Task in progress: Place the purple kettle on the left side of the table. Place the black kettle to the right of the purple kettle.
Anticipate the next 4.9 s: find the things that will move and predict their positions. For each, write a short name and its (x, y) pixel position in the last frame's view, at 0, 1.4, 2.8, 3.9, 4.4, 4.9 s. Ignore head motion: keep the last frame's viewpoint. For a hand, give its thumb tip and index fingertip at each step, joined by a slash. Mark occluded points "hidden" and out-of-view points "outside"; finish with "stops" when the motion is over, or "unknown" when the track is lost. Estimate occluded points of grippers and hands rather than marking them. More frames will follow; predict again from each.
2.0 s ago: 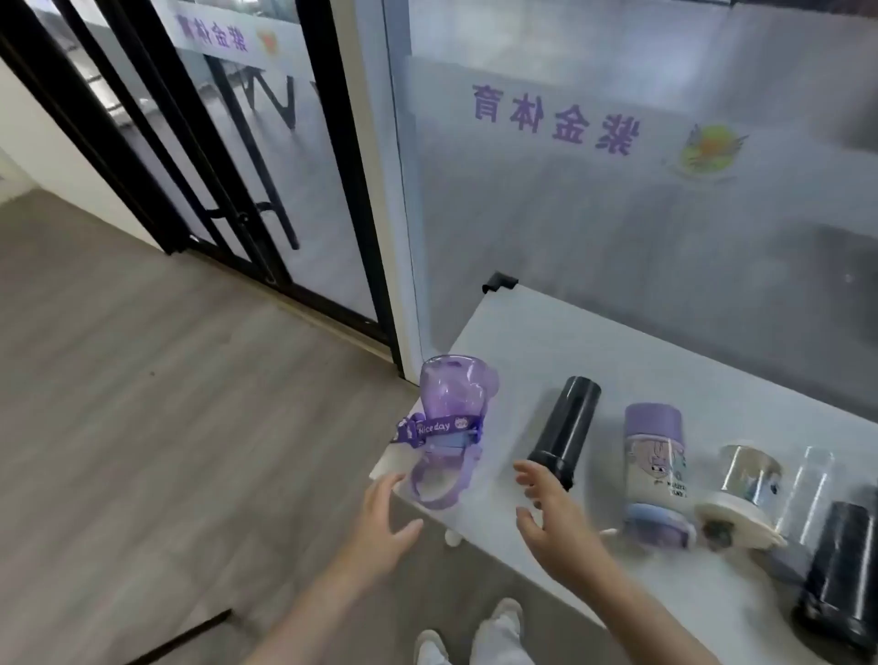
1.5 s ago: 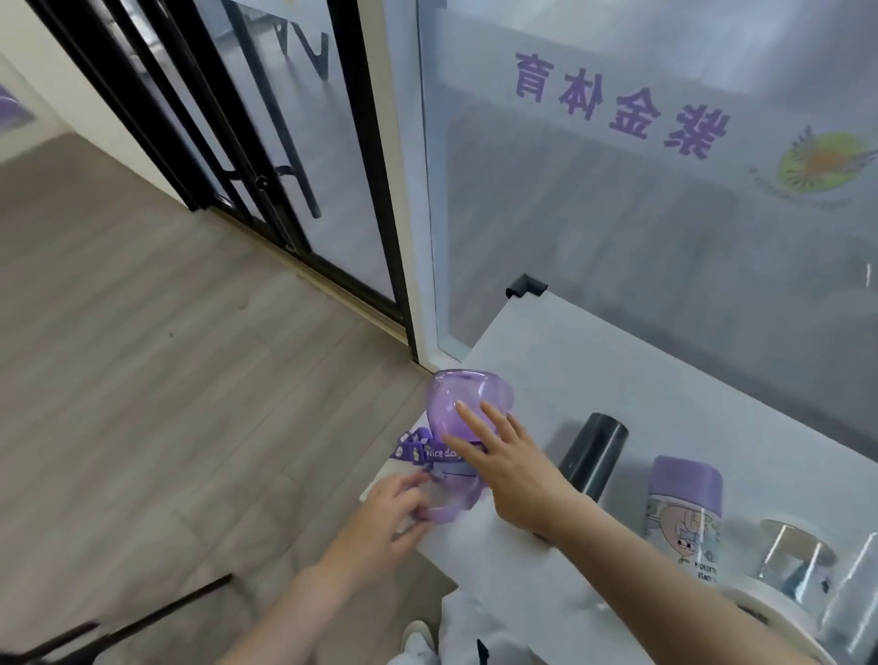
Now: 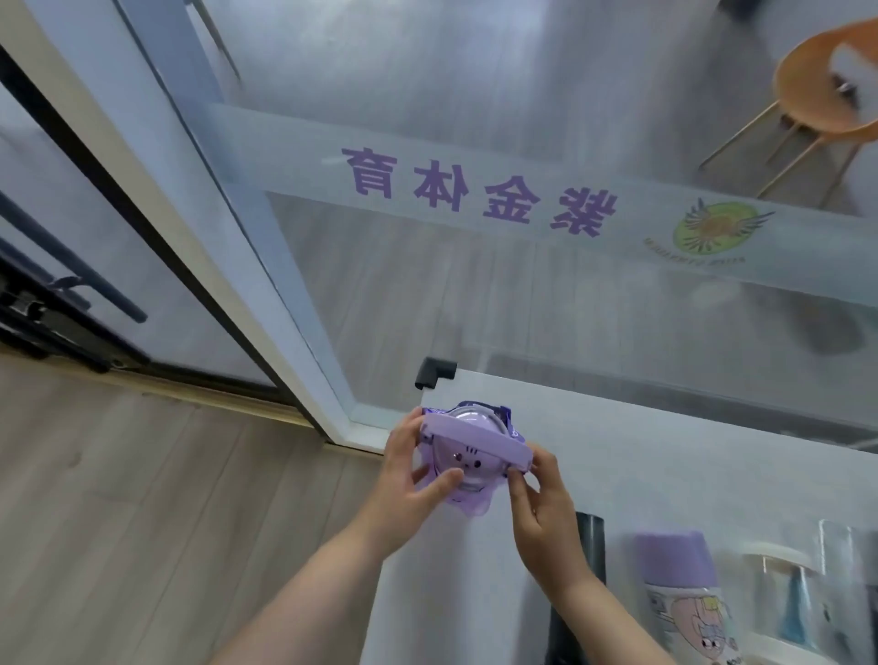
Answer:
purple kettle with strap and domed lid: (472, 455) (486, 390) stops
black kettle with flip lid: (582, 583) (582, 583) (589, 615) (637, 594) (597, 537) (588, 417)
left hand: (464, 474)/(441, 413) (454, 411)/(455, 358) outside/(576, 626) (543, 599)/(520, 556) (474, 628)/(439, 521) (470, 618)/(436, 517)
right hand: (514, 471)/(506, 451) (528, 413)/(519, 375) outside/(600, 637) (625, 638)/(633, 553) (570, 565)/(604, 509) (568, 437)/(590, 399)

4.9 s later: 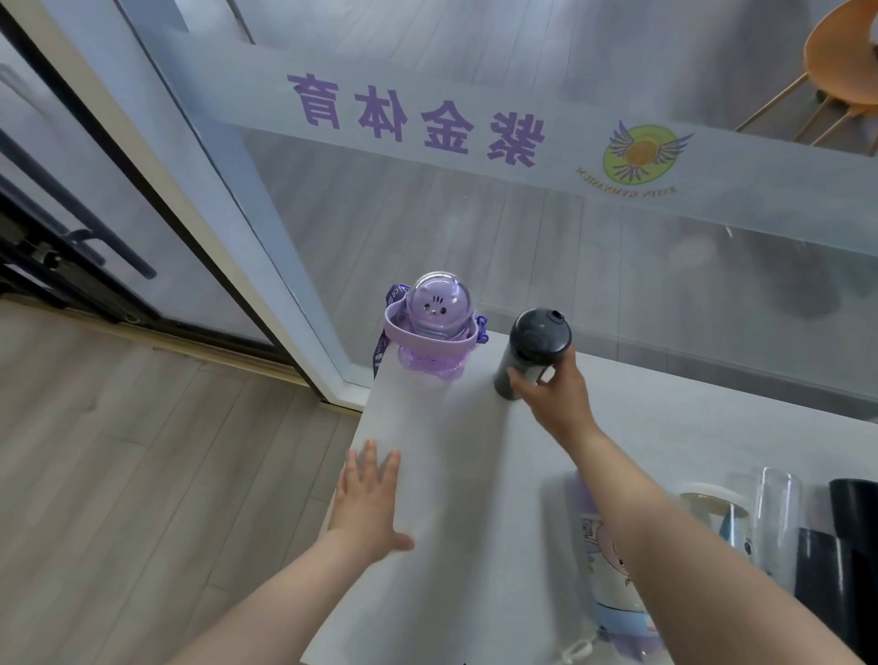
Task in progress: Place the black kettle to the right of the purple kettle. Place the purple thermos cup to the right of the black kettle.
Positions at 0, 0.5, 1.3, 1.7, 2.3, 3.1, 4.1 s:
black kettle with flip lid: (531, 352) (530, 329) stops
purple cartoon thermos cup: (613, 565) (613, 565) (622, 557) (617, 552) (617, 562) (657, 556) (647, 495)
left hand: (413, 534)/(390, 444) (413, 533)/(390, 443) (472, 547)/(462, 486) (588, 618)/(564, 549) outside/(604, 571) (625, 540)/(636, 543) (519, 519)/(507, 456)
right hand: (510, 370)/(535, 336) (514, 348)/(537, 305) (642, 523)/(646, 484) (649, 626)/(659, 579) (631, 645)/(660, 607) (676, 613)/(703, 563) (640, 521)/(701, 467)

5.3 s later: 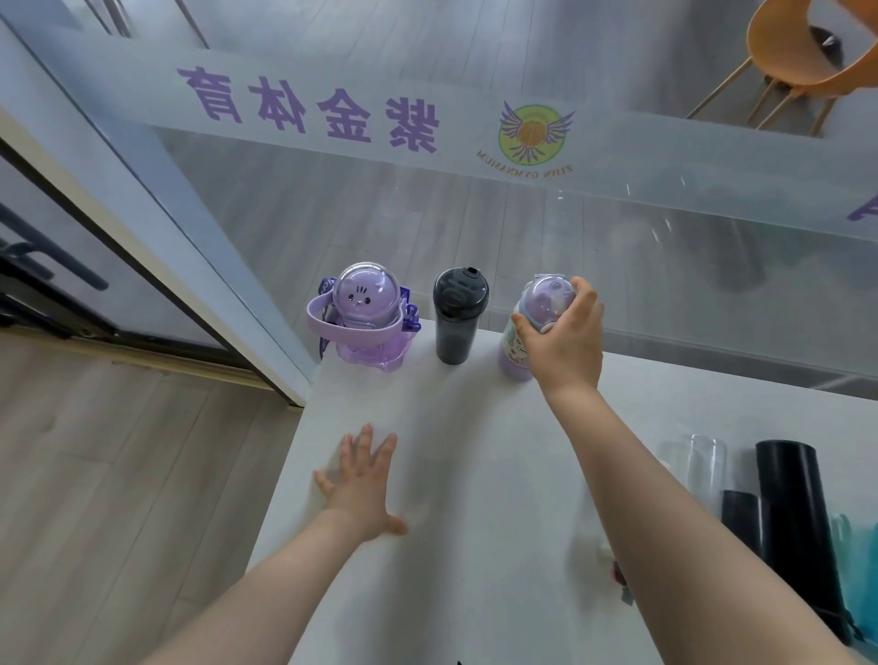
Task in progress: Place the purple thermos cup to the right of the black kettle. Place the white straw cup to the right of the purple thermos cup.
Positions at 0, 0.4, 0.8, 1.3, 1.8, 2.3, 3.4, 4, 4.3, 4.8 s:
white straw cup: (617, 565) (617, 565) (617, 565) (669, 545) (697, 554) (670, 538) (690, 528) (645, 430) (627, 378) (616, 349)
left hand: (407, 528)/(388, 432) (407, 529)/(390, 430) (407, 529)/(389, 434) (463, 548)/(462, 482) (594, 598)/(565, 519) (626, 571)/(619, 527) (658, 531)/(637, 496) (541, 547)/(508, 461) stops
right hand: (515, 313)/(572, 283) (514, 315)/(571, 279) (557, 388)/(620, 350) (666, 574)/(645, 522) (708, 570)/(654, 508) (665, 601)/(638, 518) (656, 555)/(679, 500) (625, 457)/(652, 412) (618, 404)/(634, 367) (610, 376)/(629, 335)

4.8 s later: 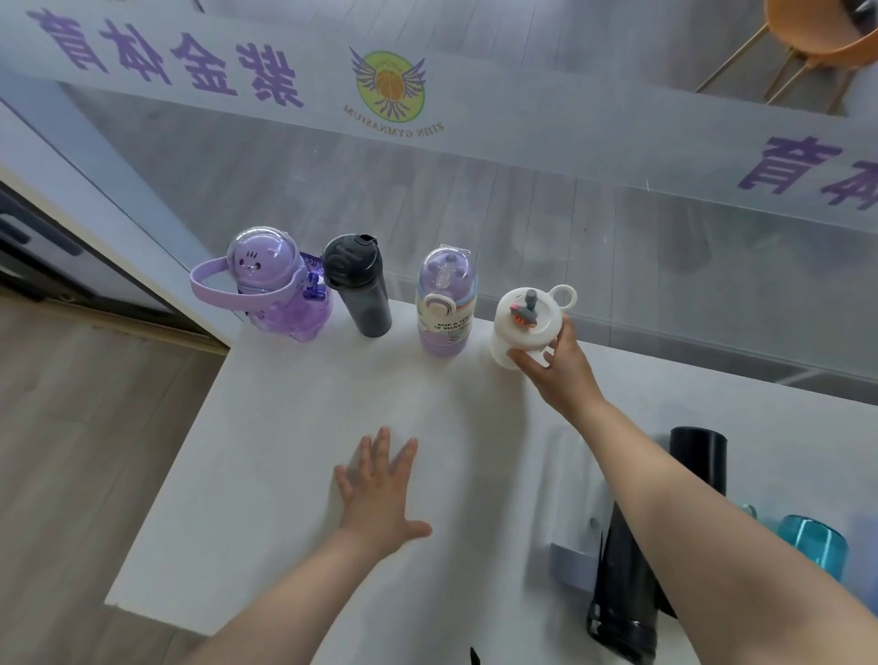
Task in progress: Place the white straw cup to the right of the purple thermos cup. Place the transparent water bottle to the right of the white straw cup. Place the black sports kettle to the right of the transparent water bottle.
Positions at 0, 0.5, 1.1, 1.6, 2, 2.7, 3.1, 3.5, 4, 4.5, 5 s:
transparent bottle with grey cap: (576, 507) (576, 507) (594, 525) (576, 520) (587, 545) (638, 441) (628, 366) (619, 329) stops
black sports kettle with wrist strap: (627, 576) (627, 576) (627, 576) (627, 576) (627, 576) (627, 576) (627, 576) (627, 576) (627, 576) (627, 576) (662, 579)
left hand: (433, 524)/(407, 436) (432, 525)/(410, 437) (445, 543)/(426, 470) (446, 571)/(426, 475) (446, 572)/(426, 476) (445, 506)/(416, 429) (448, 503)/(417, 422) (449, 500)/(416, 421) (444, 480)/(420, 421) (580, 556)/(566, 507) (697, 658)/(630, 552)
right hand: (512, 353)/(539, 312) (556, 421)/(569, 386) (620, 570)/(565, 512) (587, 611)/(554, 529) (563, 556)/(586, 485) (611, 439)/(647, 407) (606, 370)/(643, 346) (595, 336)/(631, 322) (600, 356)/(655, 334) (679, 548)/(680, 499) (703, 624)/(704, 559)

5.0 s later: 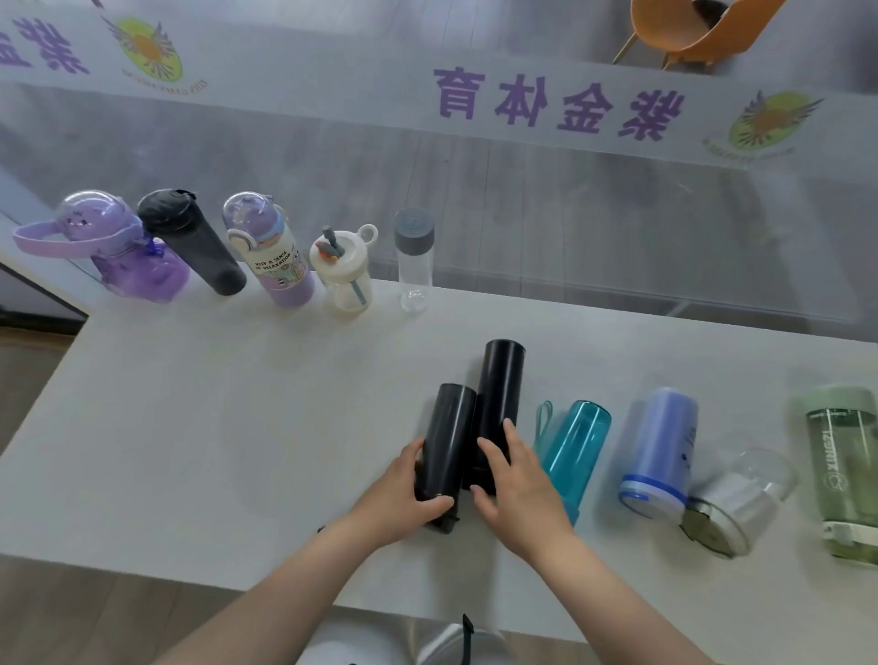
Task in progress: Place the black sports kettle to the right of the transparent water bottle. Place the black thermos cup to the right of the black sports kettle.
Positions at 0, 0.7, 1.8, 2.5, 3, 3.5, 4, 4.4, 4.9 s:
black sports kettle with wrist strap: (444, 452) (446, 441) (474, 306) (470, 265) stops
tall black thermos cup: (497, 411) (497, 411) (497, 411) (497, 411) (497, 411) (497, 411) (498, 416) (495, 421) (504, 383)
left hand: (456, 502)/(428, 439) (443, 440)/(427, 420) (388, 441)/(368, 371) (389, 443)/(368, 372) (388, 435)/(374, 384) (455, 463)/(450, 425) (481, 487)/(476, 433) (476, 460)/(476, 414) (504, 371)/(502, 355)
right hand: (472, 481)/(481, 433) (452, 473)/(449, 411) (451, 323)/(480, 298) (445, 278)/(477, 261) (478, 345)/(503, 309) (499, 460)/(502, 417) (481, 492)/(505, 422) (488, 461)/(512, 408) (537, 375)/(515, 392)

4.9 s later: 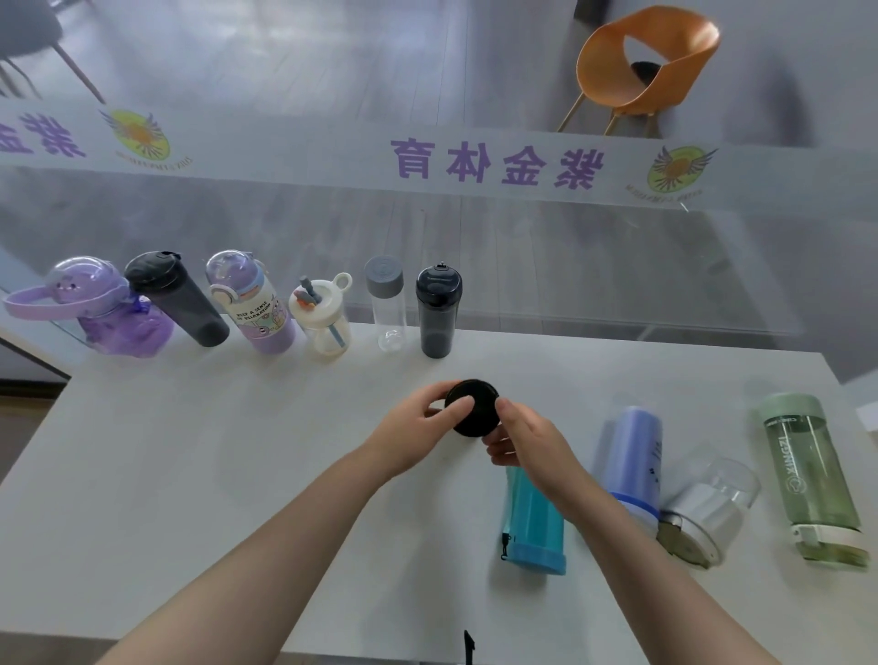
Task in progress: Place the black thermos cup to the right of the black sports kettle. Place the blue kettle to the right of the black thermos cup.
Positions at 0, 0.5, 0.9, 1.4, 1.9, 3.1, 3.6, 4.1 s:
tall black thermos cup: (472, 410) (478, 376) (484, 366) (494, 318) (497, 298) stops
teal blue kettle with strap: (536, 514) (536, 514) (536, 514) (536, 514) (536, 514) (540, 503) (522, 497) (564, 445)
left hand: (470, 398)/(469, 384) (480, 337)/(469, 354) (466, 339)/(463, 348) (410, 465)/(394, 410) (408, 487)/(393, 416) (415, 513)/(413, 455) (398, 533)/(407, 476) (454, 512)/(440, 451)
right hand: (500, 399)/(482, 418) (483, 391)/(495, 368) (468, 383)/(494, 353) (477, 330)/(504, 305) (477, 309)/(507, 286) (565, 523)/(511, 484) (525, 522)/(509, 470) (556, 469)/(574, 430)

